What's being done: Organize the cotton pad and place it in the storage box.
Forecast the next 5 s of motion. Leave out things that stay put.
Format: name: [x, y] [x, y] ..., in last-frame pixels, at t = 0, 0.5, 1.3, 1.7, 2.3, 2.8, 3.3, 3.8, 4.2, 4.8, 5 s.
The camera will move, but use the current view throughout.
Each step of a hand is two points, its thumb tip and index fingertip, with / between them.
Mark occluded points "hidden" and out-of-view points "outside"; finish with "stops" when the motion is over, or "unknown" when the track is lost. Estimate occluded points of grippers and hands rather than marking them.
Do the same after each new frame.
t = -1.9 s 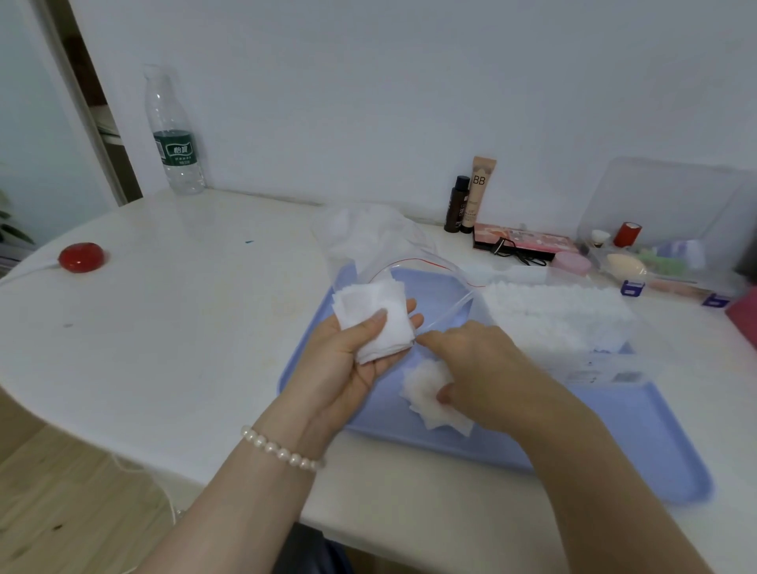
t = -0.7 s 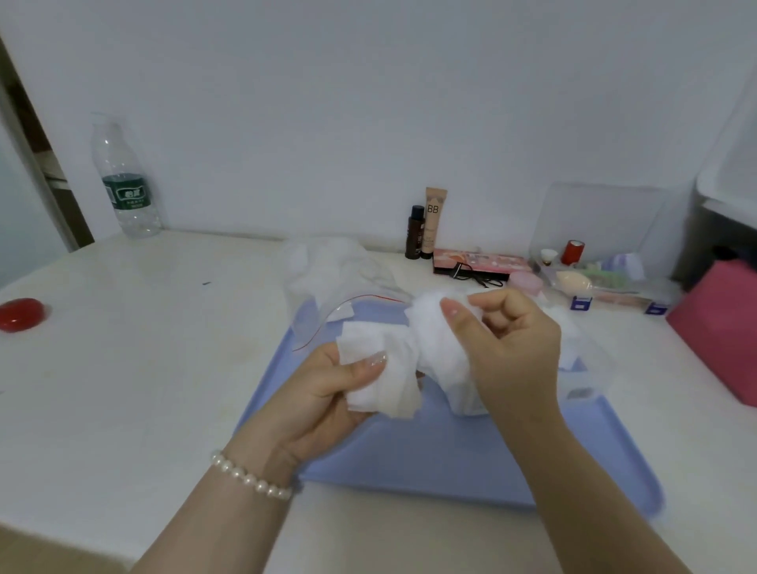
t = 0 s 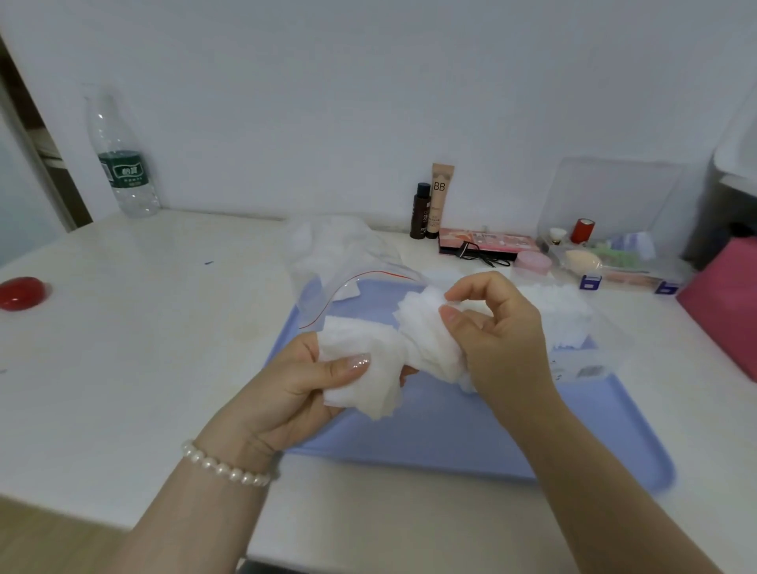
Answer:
stack of white cotton pads: [362, 366] [354, 360] [338, 356] [359, 344] [381, 352] [369, 341] [350, 341] [351, 342] [354, 341] [355, 338] [370, 340]
loose bunch of white cotton pads: [433, 334] [420, 337] [433, 422] [433, 422] [433, 422] [433, 422] [419, 424] stops
left hand: [379, 365]/[404, 345] [367, 363]/[388, 337] [347, 363]/[369, 333] [370, 332]/[385, 320] [377, 327]/[409, 328] [377, 328]/[395, 315] [361, 327]/[375, 310] [360, 327]/[378, 311] [363, 327]/[381, 314] [359, 322]/[378, 311] [368, 318]/[389, 306]
right hand: [444, 307]/[447, 301] [403, 320]/[423, 362] [442, 354]/[413, 358] [455, 292]/[452, 316] [393, 331]/[410, 333] [411, 303]/[434, 333] [420, 443]/[406, 404] [432, 414]/[417, 396] [447, 415]/[414, 392] [458, 340]/[450, 345] [436, 320]/[461, 313]

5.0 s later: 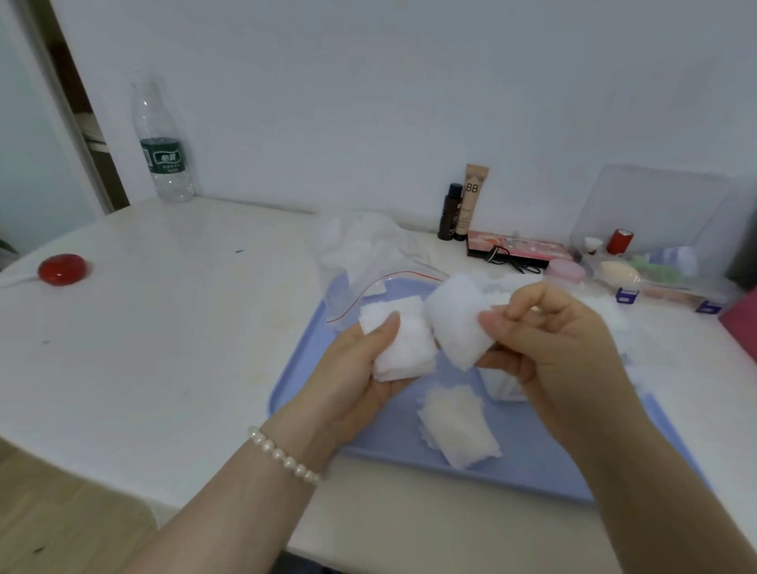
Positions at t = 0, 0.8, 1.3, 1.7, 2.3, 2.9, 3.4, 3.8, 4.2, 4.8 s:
stack of white cotton pads: [400, 338] [411, 336] [382, 328] [385, 331] [387, 333] [383, 333] [389, 352] stops
loose bunch of white cotton pads: [458, 425] [458, 425] [458, 425] [439, 417] [450, 421] [442, 408] [461, 323] [449, 324] [446, 324] [467, 332]
left hand: [400, 317]/[420, 306] [380, 291]/[442, 310] [387, 312]/[404, 300] [393, 319]/[413, 306] [396, 320]/[417, 308] [388, 317]/[410, 311] [403, 337]/[424, 318] [416, 334]/[429, 307] [411, 330]/[433, 307] [400, 342]/[423, 325]
right hand: [474, 323]/[503, 318] [424, 337]/[432, 318] [475, 415]/[464, 409] [449, 443]/[456, 428] [481, 435]/[454, 409] [453, 415]/[465, 416] [480, 312]/[467, 319] [482, 306]/[462, 325] [464, 335]/[456, 307] [463, 329]/[474, 332]

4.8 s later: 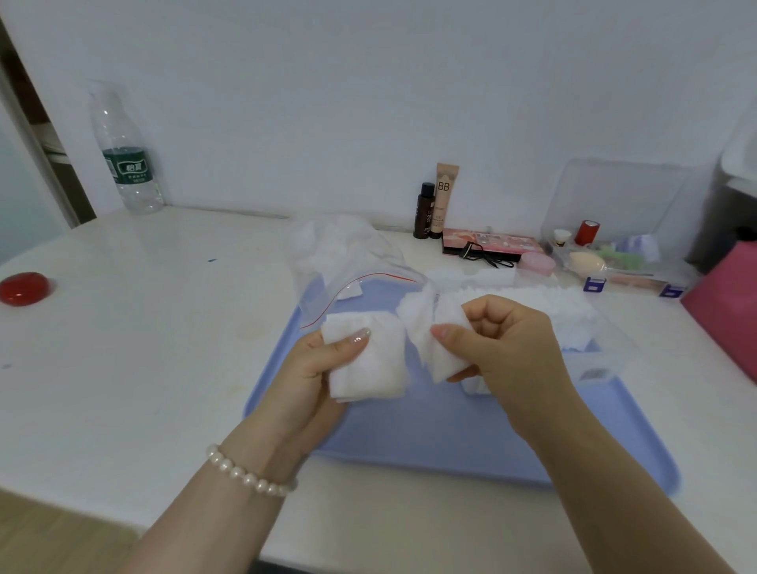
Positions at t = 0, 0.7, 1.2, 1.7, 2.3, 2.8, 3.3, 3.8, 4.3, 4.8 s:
stack of white cotton pads: [367, 355] [370, 335] [392, 343] [337, 326] [340, 331] [367, 342] [357, 337] stops
loose bunch of white cotton pads: [435, 330] [401, 406] [401, 406] [401, 406] [411, 360] [419, 338] [392, 330] [398, 330] [421, 327] [429, 315]
left hand: [372, 343]/[393, 326] [381, 319]/[401, 306] [356, 300]/[417, 314] [345, 316]/[356, 298] [349, 318]/[363, 300] [407, 362]/[409, 319] [392, 348]/[399, 311] [394, 353]/[399, 314] [397, 358]/[406, 312] [390, 349]/[402, 307]
right hand: [433, 327]/[443, 329] [418, 319]/[400, 320] [402, 323]/[418, 343] [414, 356]/[420, 357] [415, 351]/[439, 346] [432, 308]/[434, 321] [391, 357]/[400, 326] [404, 343]/[411, 313] [418, 326]/[426, 309] [445, 311]/[438, 320]

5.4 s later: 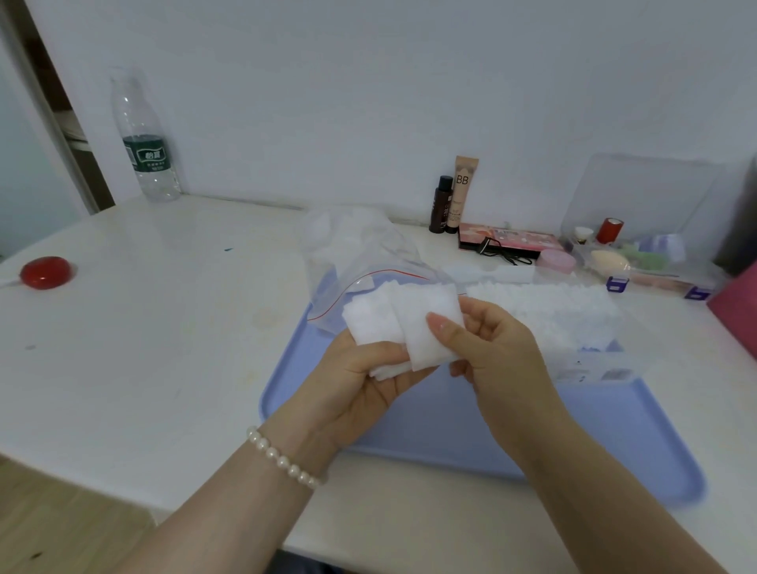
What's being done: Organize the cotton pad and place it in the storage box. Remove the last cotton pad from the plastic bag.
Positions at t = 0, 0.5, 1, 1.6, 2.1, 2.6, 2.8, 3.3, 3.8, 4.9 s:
stack of white cotton pads: [378, 328] [396, 340] [409, 338] [495, 326] [643, 259] [589, 313] [579, 320] [576, 332] [575, 336] hidden
loose bunch of white cotton pads: [428, 324] [441, 312] [413, 335] hidden hidden hidden hidden hidden hidden hidden
left hand: [421, 356]/[436, 305] [401, 310]/[424, 307] [370, 288]/[440, 313] [500, 365]/[537, 315] [561, 280]/[574, 268] [585, 343]/[559, 337] [573, 343]/[561, 325] [588, 350]/[558, 309] [566, 323]/[565, 288] [559, 325]/[542, 306]
right hand: [430, 319]/[435, 306] [456, 301]/[441, 317] [413, 321]/[432, 338] [467, 332]/[467, 289] [632, 270]/[677, 265] [593, 338]/[618, 323] [577, 346]/[595, 334] [560, 333]/[578, 349] [589, 336]/[572, 335] [622, 311]/[590, 297]

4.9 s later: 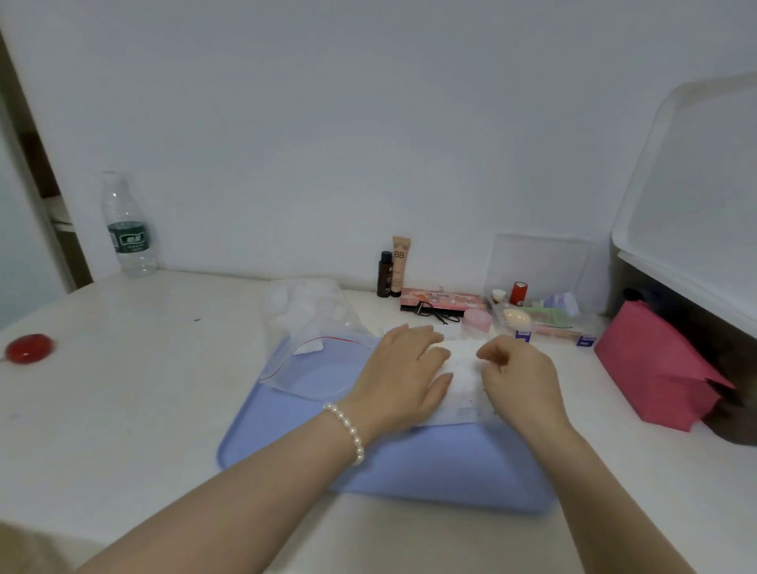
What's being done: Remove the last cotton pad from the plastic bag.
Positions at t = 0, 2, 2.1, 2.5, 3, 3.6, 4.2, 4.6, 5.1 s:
clear zip plastic bag: [312, 334] hidden [285, 306] [292, 317] [293, 324] [301, 327] stops
small stack of white cotton pads: hidden hidden hidden hidden [320, 367] [309, 382] [297, 400] [297, 399] [318, 405]

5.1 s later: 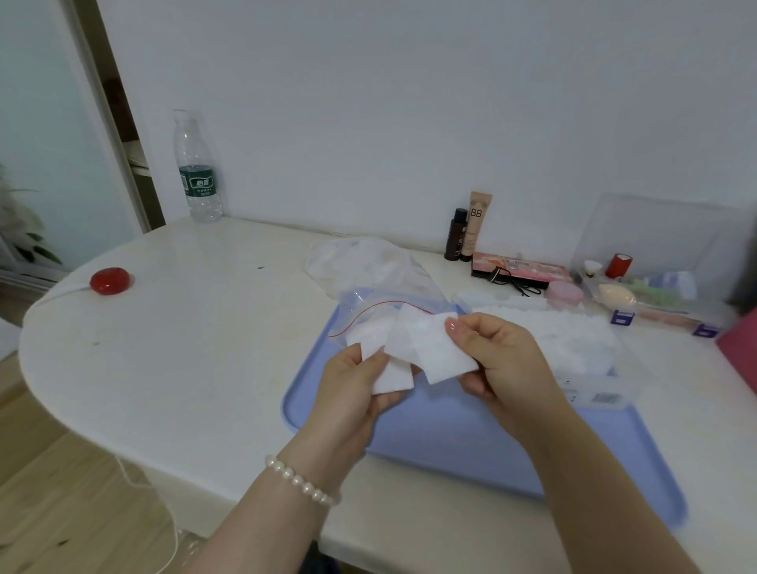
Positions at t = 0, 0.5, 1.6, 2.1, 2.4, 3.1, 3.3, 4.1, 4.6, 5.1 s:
small stack of white cotton pads: [386, 367] [380, 360] [384, 349] [412, 362] [411, 364] [328, 355] [326, 355] [392, 365] [392, 365] [398, 376]
white cotton pad: [433, 344] [423, 350] [430, 347] [414, 359] [412, 363] hidden hidden hidden hidden hidden
white cotton pad: hidden hidden hidden hidden hidden [372, 336] [378, 332] [391, 359] [392, 363] [398, 375]
left hand: [388, 357]/[403, 342] [379, 349]/[395, 324] [376, 338]/[394, 326] [401, 347]/[417, 341] [410, 349]/[425, 342] [331, 358]/[340, 336] [330, 357]/[339, 334] [387, 356]/[398, 337] [382, 336]/[416, 339] [426, 394]/[429, 358]
right hand: [449, 321]/[437, 335] [435, 338]/[424, 341] [449, 331]/[445, 335] [430, 340]/[426, 344] [425, 341]/[421, 346] [390, 366]/[378, 327] [399, 343]/[389, 335] [409, 349]/[404, 351] [403, 348]/[408, 359] [405, 341]/[397, 340]

